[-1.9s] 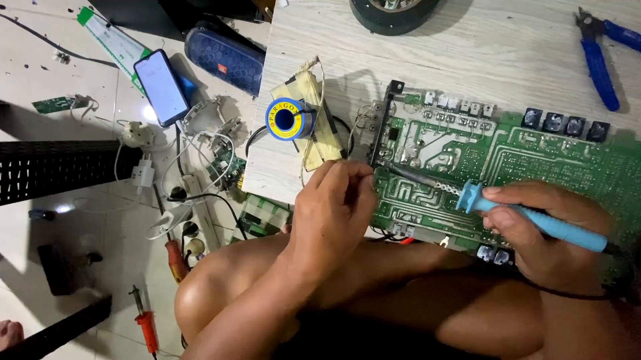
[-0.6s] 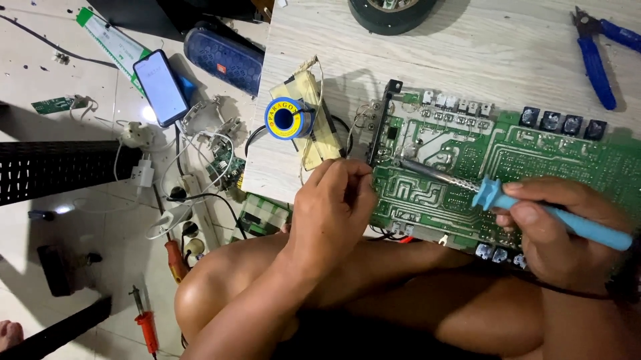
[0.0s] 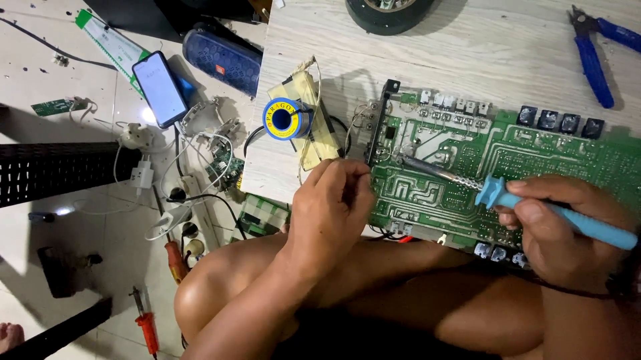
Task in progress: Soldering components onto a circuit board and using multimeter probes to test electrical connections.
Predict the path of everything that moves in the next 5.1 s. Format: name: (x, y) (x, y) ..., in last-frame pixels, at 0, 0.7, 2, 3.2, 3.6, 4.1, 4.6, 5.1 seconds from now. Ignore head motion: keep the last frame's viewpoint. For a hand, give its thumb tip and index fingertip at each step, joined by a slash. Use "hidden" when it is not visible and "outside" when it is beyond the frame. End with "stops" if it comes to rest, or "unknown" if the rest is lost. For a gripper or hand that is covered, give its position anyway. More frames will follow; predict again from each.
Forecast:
light blue soldering iron: (513, 199) (514, 200) (522, 204) (608, 276) (608, 284) (614, 289) (620, 292) (622, 276)
left hand: (361, 182)/(363, 176) (362, 182)/(362, 175) (338, 183)/(332, 185) (504, 300)/(513, 262) (516, 310)/(524, 258) (505, 298)/(515, 276) (509, 311)/(506, 270) (491, 277)/(486, 251)
right hand: (524, 202)/(518, 189) (525, 203)/(521, 190) (537, 204)/(526, 192) outside/(624, 257) outside/(624, 265) outside/(627, 273) outside/(632, 275) outside/(635, 257)

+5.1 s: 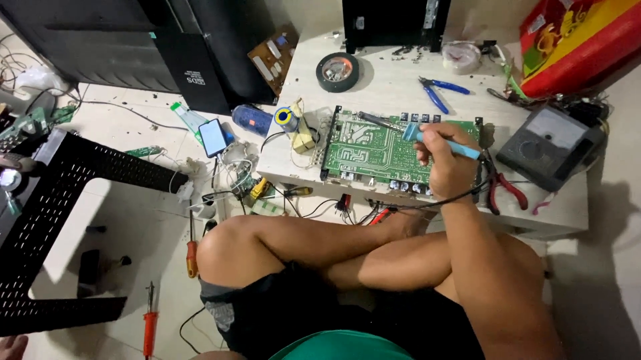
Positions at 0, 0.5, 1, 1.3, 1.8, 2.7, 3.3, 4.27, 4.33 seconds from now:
light blue soldering iron: (419, 135) (380, 168) (335, 193) (405, 149) (430, 122) (442, 119) (449, 119) (462, 160) (457, 159)
left hand: (430, 241)/(426, 227) (287, 230)/(277, 221) (279, 203)/(268, 195) (303, 145)/(308, 142) (326, 134)/(328, 140) (329, 138)/(328, 137) (321, 135)/(326, 138) (319, 147)/(322, 143) (319, 146)/(322, 142)
right hand: (429, 128)/(423, 129) (377, 163)/(376, 159) (333, 190)/(332, 187) (411, 147)/(404, 147) (439, 118)/(434, 120) (451, 116)/(446, 116) (458, 117)/(455, 118) (471, 165)/(468, 168) (470, 158)/(466, 160)

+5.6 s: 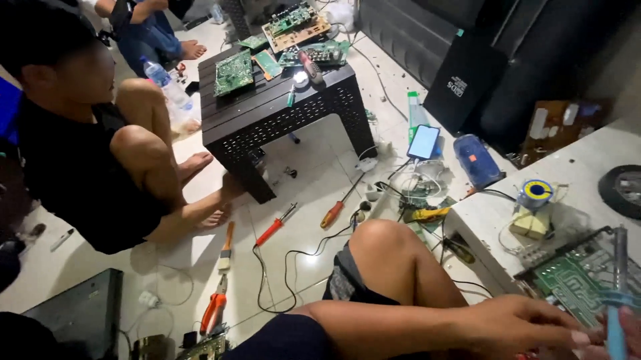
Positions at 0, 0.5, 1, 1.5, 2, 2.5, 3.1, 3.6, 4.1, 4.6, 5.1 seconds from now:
light blue soldering iron: hidden (558, 266) (481, 172) (490, 181) (552, 303) (531, 280) (546, 105) (602, 121) (583, 130) (582, 127) (591, 140)
left hand: (574, 332)/(586, 341) (571, 300)/(571, 297) (490, 191)/(498, 201) (499, 209)/(504, 213) (551, 333)/(542, 318) (530, 301)/(519, 285) (548, 129)/(534, 125) (600, 138)/(578, 140) (581, 154)/(565, 150) (576, 150)/(556, 152) (560, 213)/(559, 204)

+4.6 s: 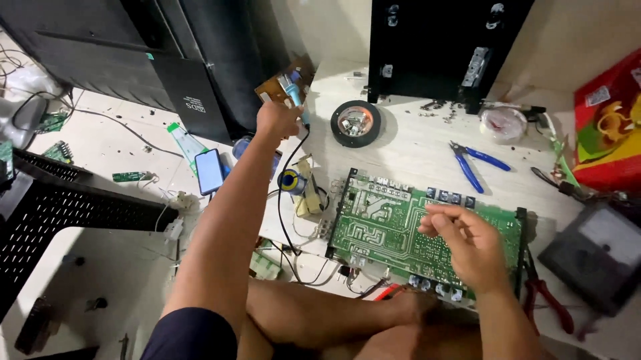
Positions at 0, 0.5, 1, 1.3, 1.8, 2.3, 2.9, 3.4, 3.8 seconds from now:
light blue soldering iron: (292, 93) (288, 115) stops
blue-handled flush cutters: (473, 162) (470, 163) (484, 130) (450, 178) (385, 222) (367, 222) (486, 167) (479, 174) (479, 174)
red utility knife: (388, 293) (388, 293) (388, 293) (388, 293) (388, 293) (388, 293) (388, 293) (388, 293) (375, 297)
left hand: (302, 112)/(292, 122) (298, 197)/(296, 186) (333, 231)/(321, 226) (324, 226)/(325, 226) (321, 212)/(322, 213) (321, 218)/(322, 218) (325, 220)/(324, 225) (319, 228)/(322, 230) (307, 218)/(303, 225)
right hand: (437, 220)/(429, 210) (474, 177)/(478, 178) (482, 147)/(481, 151) (452, 173)/(443, 183) (372, 230)/(380, 207) (367, 221)/(359, 210) (478, 170)/(506, 157) (469, 183)/(489, 191) (372, 306)/(359, 298)

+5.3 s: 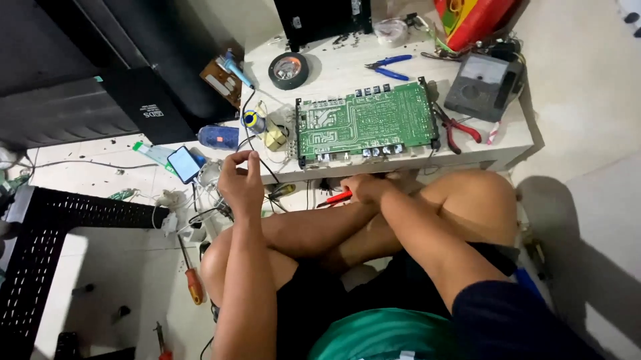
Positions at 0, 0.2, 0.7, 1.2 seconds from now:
red utility knife: (338, 198) (330, 190) (331, 102) (335, 117)
left hand: (250, 156)/(250, 157) (253, 152)/(253, 152) (292, 136)/(286, 137) (295, 129)/(294, 125)
right hand: (352, 204)/(349, 197) (340, 205)/(335, 194) (334, 111)/(327, 106) (339, 121)/(330, 108)

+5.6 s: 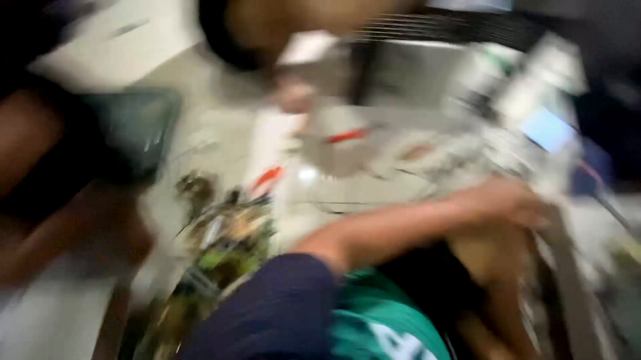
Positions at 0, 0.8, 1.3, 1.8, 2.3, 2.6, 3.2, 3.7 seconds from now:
left hand: (545, 226)/(548, 215) (533, 203)/(527, 198) (533, 214)/(517, 204) (502, 296)/(526, 270) (535, 349)/(529, 340) (526, 349)/(528, 347) outside outside
right hand: (604, 203)/(609, 191) (509, 286)/(511, 280) (507, 284)/(513, 276) (531, 313)/(523, 306) outside outside outside outside

